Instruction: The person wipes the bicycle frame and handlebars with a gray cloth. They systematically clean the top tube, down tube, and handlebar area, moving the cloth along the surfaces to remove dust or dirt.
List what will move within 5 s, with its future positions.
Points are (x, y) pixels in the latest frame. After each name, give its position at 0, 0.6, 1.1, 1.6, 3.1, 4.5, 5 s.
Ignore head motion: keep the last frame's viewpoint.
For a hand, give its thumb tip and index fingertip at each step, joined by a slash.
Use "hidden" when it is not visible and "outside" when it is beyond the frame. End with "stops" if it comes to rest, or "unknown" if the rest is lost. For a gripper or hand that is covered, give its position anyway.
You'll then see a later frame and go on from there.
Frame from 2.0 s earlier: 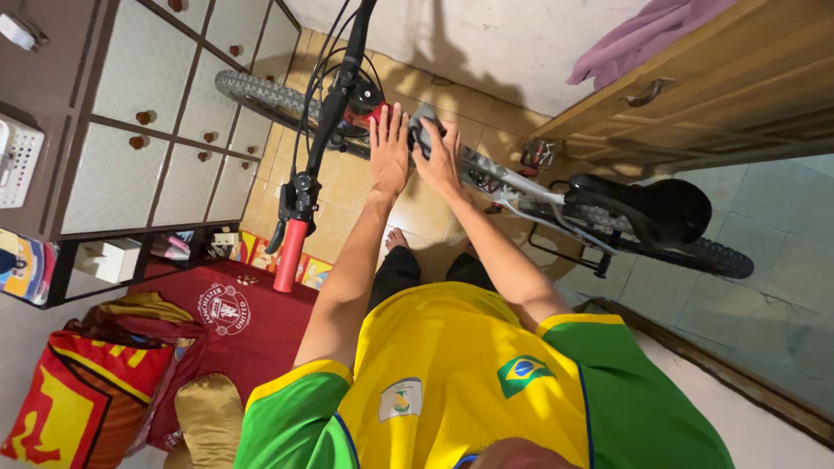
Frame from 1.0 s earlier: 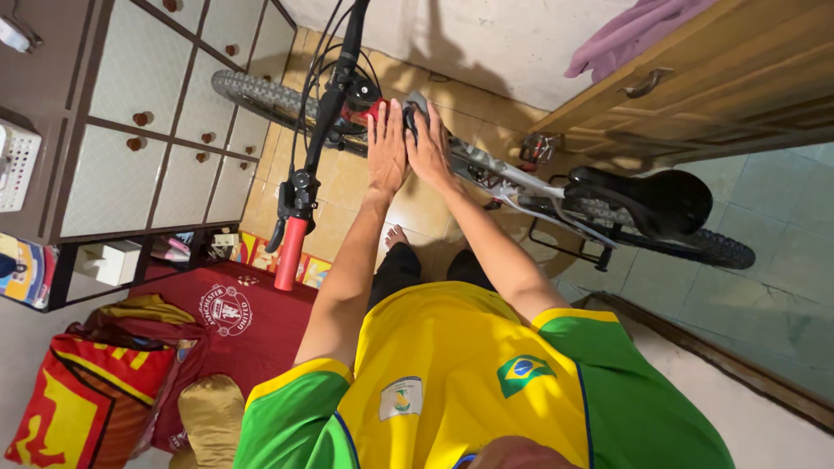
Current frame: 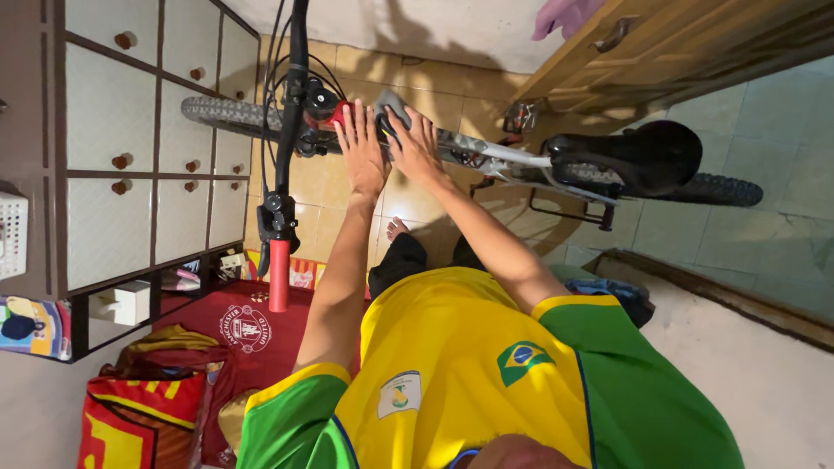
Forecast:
gray cloth with black and yellow trim: (390, 113) (517, 142) (413, 122) (504, 141) (352, 119) (268, 160) (255, 193)
mountain bike with red grips: (451, 139) (453, 139) (459, 141) (457, 141) (430, 142) (387, 162) (395, 186)
left hand: (385, 139)/(366, 103) (383, 153)/(368, 106) (381, 150)/(370, 107) (383, 148)/(370, 105) (347, 163)/(329, 130) (247, 205)/(238, 195) (303, 223)/(248, 210)
right hand: (392, 141)/(389, 110) (507, 160)/(525, 131) (418, 149)/(416, 121) (498, 154)/(512, 123) (370, 144)/(347, 121) (289, 169)/(263, 161) (259, 196)/(252, 191)

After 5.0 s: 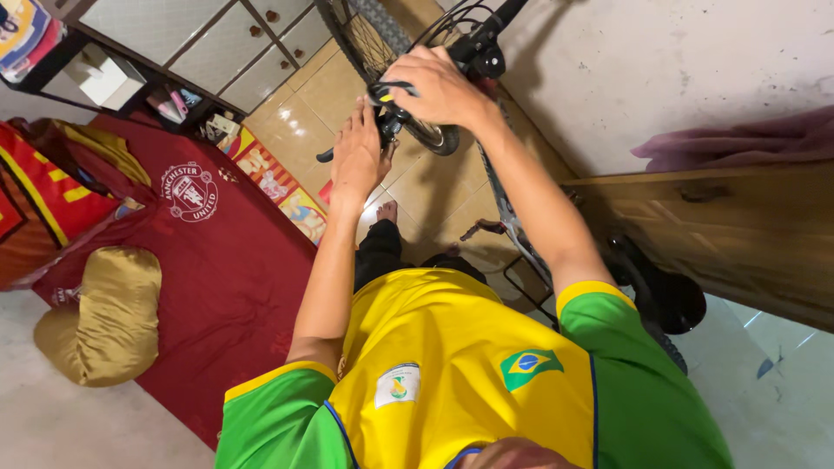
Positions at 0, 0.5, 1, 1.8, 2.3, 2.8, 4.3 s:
gray cloth with black and yellow trim: (395, 89) (394, 72) (383, 82) (376, 81) (377, 83) (374, 84) (359, 109)
mountain bike with red grips: (496, 176) (490, 177) (487, 186) (481, 174) (492, 168) (499, 163) (515, 155)
left hand: (395, 145)/(363, 97) (387, 154)/(348, 113) (354, 121)/(354, 114) (342, 132)/(348, 136) (350, 126)/(358, 137) (352, 125)/(359, 135) (334, 126)/(336, 134)
right hand: (397, 93)/(392, 85) (400, 68)/(398, 53) (386, 80)/(385, 65) (387, 86)/(364, 67) (389, 97)/(365, 69) (390, 95)/(368, 71) (364, 112)/(350, 97)

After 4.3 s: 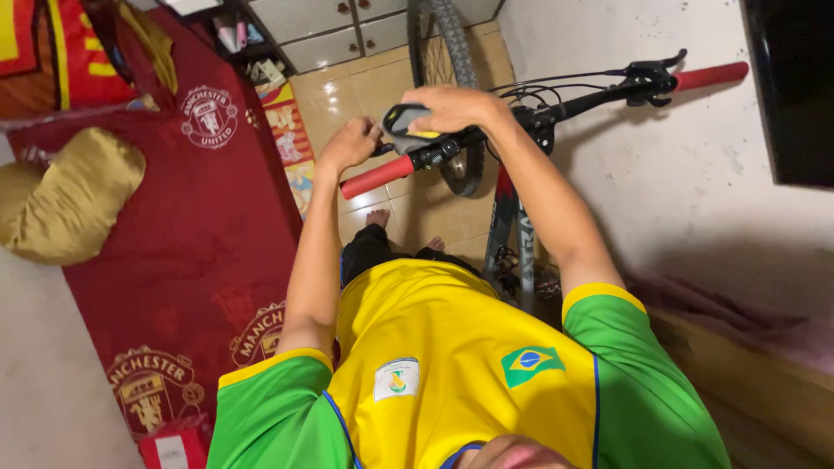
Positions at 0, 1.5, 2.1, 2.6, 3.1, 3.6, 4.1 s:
gray cloth with black and yellow trim: (409, 125) (374, 156) (414, 133) (411, 120) (488, 100) (445, 115) (450, 112)
mountain bike with red grips: (524, 228) (499, 227) (491, 233) (500, 227) (502, 208) (512, 216) (517, 217)
left hand: (378, 127)/(377, 134) (359, 139)/(365, 141) (380, 146)/(378, 149) (393, 137)/(397, 132) (408, 143)/(410, 137) (424, 134)/(422, 122) (426, 138)/(425, 128)
right hand: (413, 130)/(406, 110) (386, 152)/(378, 137) (424, 132)/(420, 116) (428, 124)/(420, 106) (500, 100)/(500, 84) (461, 125)/(450, 107) (470, 119)/(455, 101)

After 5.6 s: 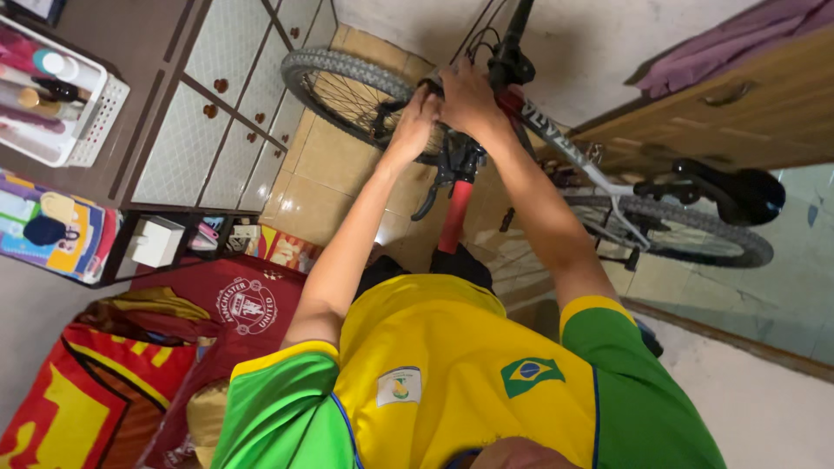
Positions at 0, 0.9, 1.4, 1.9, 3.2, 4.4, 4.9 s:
gray cloth with black and yellow trim: (435, 89) (463, 61) (452, 89) (469, 56) (472, 43) (465, 63) (455, 73)
left hand: (432, 101)/(427, 89) (463, 73)/(446, 45) (450, 97)/(446, 78) (468, 69)/(461, 48) (471, 51)/(458, 29) (462, 71)/(451, 51) (466, 67)/(464, 66)
right hand: (439, 100)/(443, 73) (489, 66)/(514, 33) (493, 65)/(515, 33) (495, 52)/(514, 26) stops

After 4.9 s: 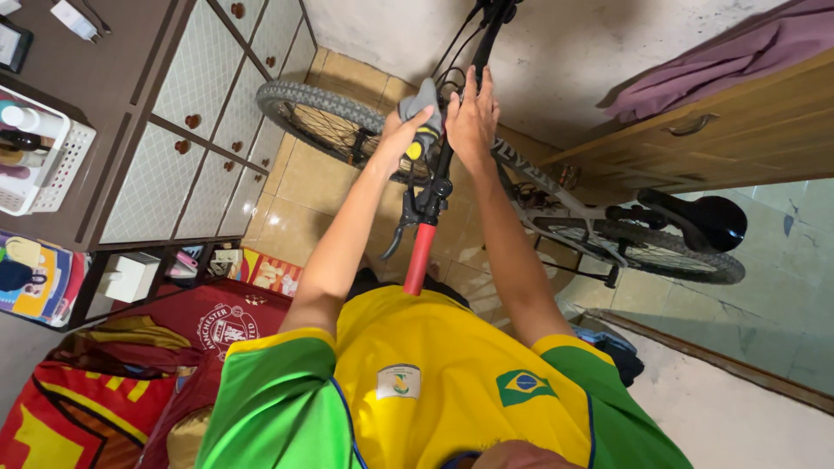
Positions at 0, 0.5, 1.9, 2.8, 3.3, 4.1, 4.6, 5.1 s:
gray cloth with black and yellow trim: (420, 115) (403, 121) (433, 106) (444, 114) (451, 106) (431, 138) (439, 95) (422, 141)
left hand: (429, 109)/(429, 106) (408, 117)/(397, 111) (429, 118)/(422, 94) (440, 116)/(445, 94) (448, 113)/(445, 89) (425, 145)/(423, 117) (433, 105)/(426, 76) (421, 147)/(407, 119)
right hand: (454, 96)/(473, 67) (454, 98)/(473, 68) (457, 100)/(473, 69) (476, 102)/(483, 74) stops

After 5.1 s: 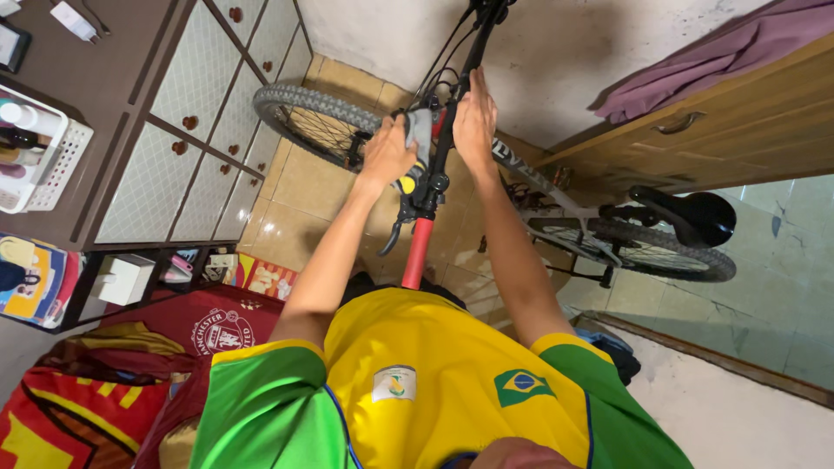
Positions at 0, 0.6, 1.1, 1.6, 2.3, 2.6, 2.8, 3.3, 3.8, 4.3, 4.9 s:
gray cloth with black and yellow trim: (417, 138) (406, 141) (410, 118) (416, 138) (418, 141) (434, 109) (437, 96) (441, 115) (443, 111) (429, 100) (484, 74)
mountain bike with red grips: (528, 172) (528, 174) (526, 171) (527, 172) (528, 172) (528, 169) (528, 169) (530, 173) (531, 172) (537, 177) (545, 180)
left hand: (416, 143)/(402, 116) (405, 139)/(406, 136) (413, 115)/(413, 116) (416, 142)/(395, 113) (416, 149)/(402, 123) (429, 121)/(420, 100) (431, 108)/(428, 83) (435, 125)/(430, 105) (436, 119)/(432, 98) (423, 89)/(430, 87) (453, 145)/(436, 133)
right hand: (467, 99)/(476, 70) (466, 101)/(476, 72) (466, 100)/(476, 71) (466, 101)/(476, 71) (466, 102)/(475, 72) (467, 100)/(476, 70) (467, 99)/(476, 70) (467, 99)/(477, 71) (466, 100)/(477, 73) (481, 87)/(482, 66) (468, 80)/(496, 45)

